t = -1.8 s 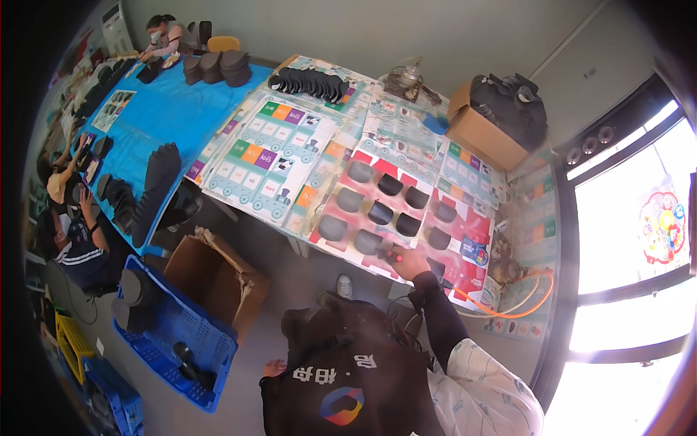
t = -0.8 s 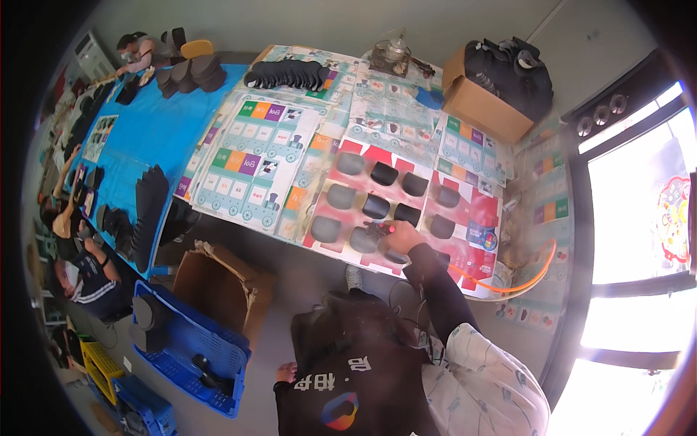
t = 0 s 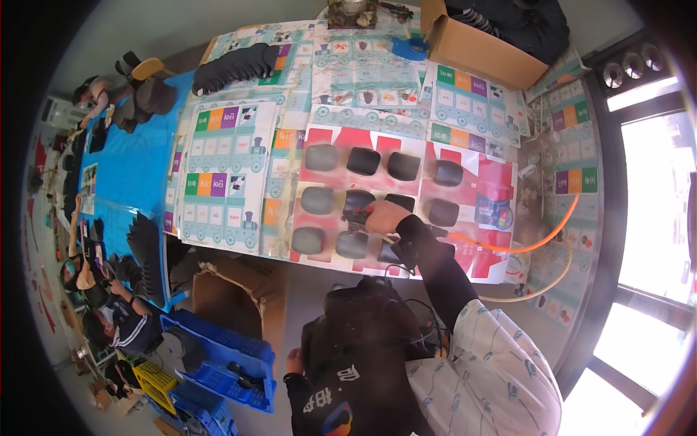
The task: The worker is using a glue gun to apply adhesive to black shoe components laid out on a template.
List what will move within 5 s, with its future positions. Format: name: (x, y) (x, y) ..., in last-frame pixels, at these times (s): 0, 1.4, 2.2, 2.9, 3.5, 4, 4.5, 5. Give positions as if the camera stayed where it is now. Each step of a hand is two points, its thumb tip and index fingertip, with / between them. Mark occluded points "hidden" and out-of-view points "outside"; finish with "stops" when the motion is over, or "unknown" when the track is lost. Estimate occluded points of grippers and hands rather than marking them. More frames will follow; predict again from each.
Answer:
glue spray gun with red knob: (359, 216) (382, 224) (380, 211) (377, 218) (383, 220) (387, 218) (379, 225) (381, 221)
left hand: (299, 346)/(301, 346) (306, 345)/(307, 345) (307, 354)/(309, 353) (300, 355)/(304, 353) (306, 361)/(310, 358) stops
right hand: (373, 224)/(370, 220) (392, 237)/(396, 237) (383, 219)/(382, 203) (383, 221)/(378, 213) (391, 226)/(388, 216) (397, 224)/(394, 214) (387, 228)/(382, 220) (389, 226)/(385, 215)

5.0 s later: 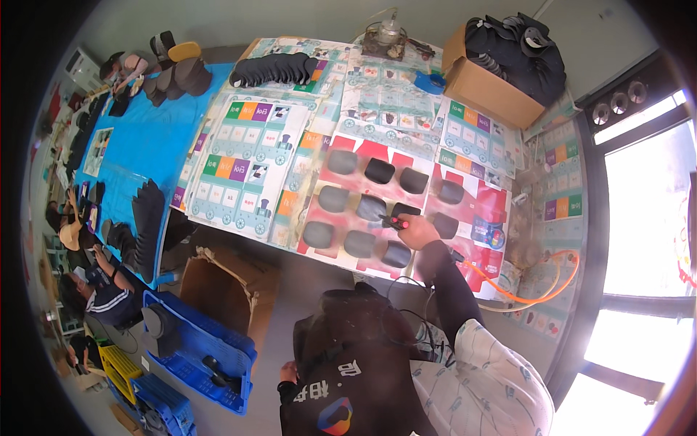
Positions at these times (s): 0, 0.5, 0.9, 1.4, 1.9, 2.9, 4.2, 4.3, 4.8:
glue spray gun with red knob: (393, 221) (391, 189) (385, 179) (391, 180) (396, 183) (402, 190) (407, 175) (404, 174) (397, 176)
left hand: (291, 358)/(298, 360) (285, 349)/(291, 351) (289, 346)/(293, 348) (290, 338)/(292, 340) (291, 337)/(294, 339) (291, 344)/(294, 344) (281, 334)/(284, 333) stops
right hand: (401, 225)/(397, 217) (402, 193)/(398, 189) (396, 187)/(393, 185) (401, 187)/(402, 188) (407, 192)/(407, 193) (409, 199)/(409, 198) (414, 178)/(411, 175) (409, 177)/(406, 172) (403, 179)/(401, 174)

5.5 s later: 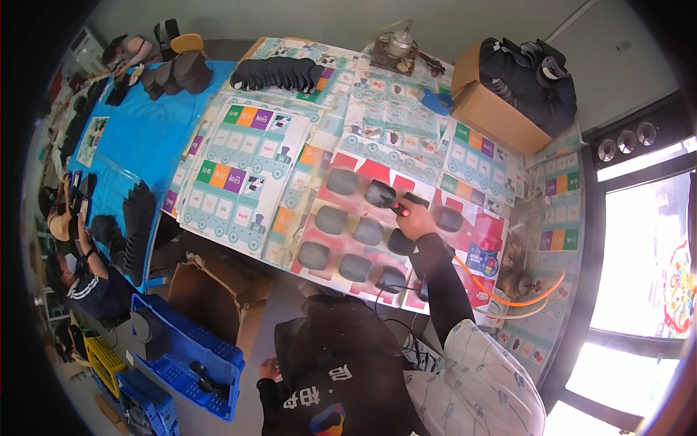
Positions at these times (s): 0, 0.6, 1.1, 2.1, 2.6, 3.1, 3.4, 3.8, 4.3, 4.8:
glue spray gun with red knob: (397, 207) (403, 209) (404, 209) (395, 175) (399, 162) (396, 161) (401, 163) (405, 167) (407, 174) (405, 174)
left hand: (276, 355)/(278, 355) (273, 352)/(275, 352) (274, 353)/(275, 352) (272, 345)/(276, 345) (293, 363)/(292, 359) (283, 348)/(287, 349) (289, 353)/(291, 353) stops
right hand: (400, 212)/(398, 202) (406, 214)/(403, 206) (410, 216)/(409, 209) (407, 185)/(403, 181) (410, 177)/(412, 179) (410, 176)/(410, 177) (411, 175)/(412, 178) (417, 179)/(417, 182) (418, 184)/(419, 187) (414, 186)/(414, 188)

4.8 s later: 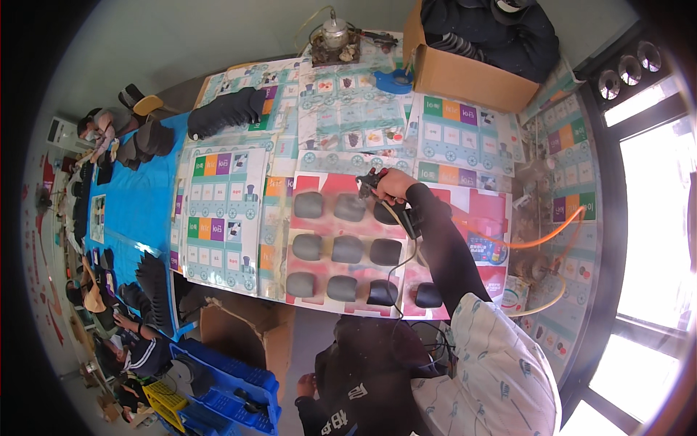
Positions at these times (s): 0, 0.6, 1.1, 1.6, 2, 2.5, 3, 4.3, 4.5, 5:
glue spray gun with red knob: (370, 182) (409, 224) (404, 318) (404, 315) (404, 314) (403, 319) (398, 321) (409, 318) (401, 323) (410, 317)
left hand: (312, 371)/(315, 371) (316, 370)/(318, 368) (328, 391)/(329, 387) (326, 389)/(328, 385) (325, 386)/(326, 381) (329, 386)/(329, 382) (329, 388)/(329, 383) (332, 386)/(331, 381) stops
right hand: (383, 192)/(384, 194) (413, 247)/(411, 231) (407, 322)/(406, 314) (406, 320)/(407, 312) (409, 319)/(408, 310) (407, 322)/(408, 316) (400, 325)/(399, 317) (415, 323)/(415, 315) (410, 328)/(409, 319) (418, 322)/(416, 312)

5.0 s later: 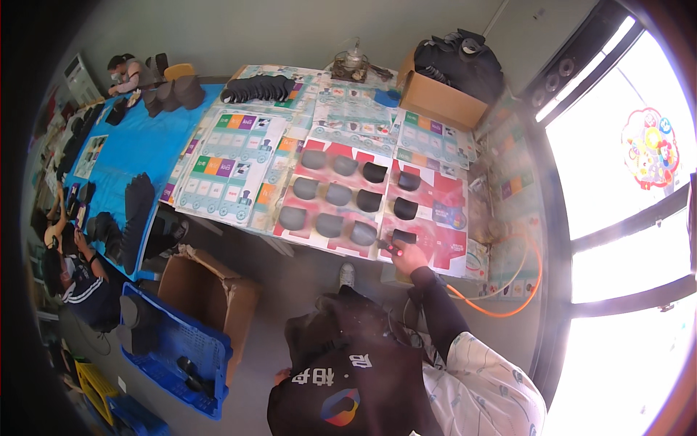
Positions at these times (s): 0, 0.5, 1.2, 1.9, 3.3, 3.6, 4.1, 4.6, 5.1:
glue spray gun with red knob: (389, 246) (386, 221) (382, 206) (384, 212) (395, 215) (398, 206) (396, 195) (390, 194) (383, 198)
left hand: (296, 368)/(294, 362) (291, 367)/(294, 363) (286, 337)/(290, 338) (288, 344)/(291, 339) (288, 343)/(290, 346) (289, 343)/(291, 346) (293, 347)/(295, 349) stops
right hand: (396, 250)/(394, 244) (394, 225)/(390, 219) (390, 207)/(382, 204) (395, 213)/(388, 210) (404, 220)/(397, 216) (405, 213)/(400, 207) (401, 197)/(399, 193) (395, 195)/(391, 193) (391, 198)/(386, 195)

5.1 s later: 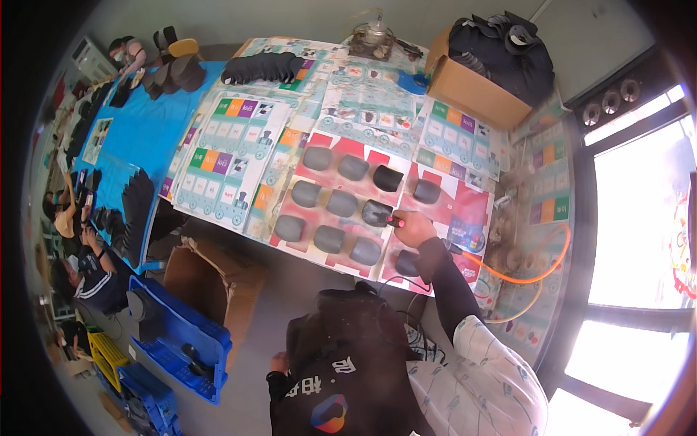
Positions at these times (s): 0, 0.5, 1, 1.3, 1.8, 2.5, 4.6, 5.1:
glue spray gun with red knob: (391, 220) (389, 222) (394, 225) (390, 227) (403, 225) (396, 226) (400, 186) (405, 189)
right hand: (400, 222)/(395, 216) (397, 224)/(391, 217) (399, 226)/(394, 220) (397, 228)/(393, 223) (411, 226)/(407, 221) (405, 229)/(400, 224) (409, 196)/(408, 195) (414, 200)/(415, 201)

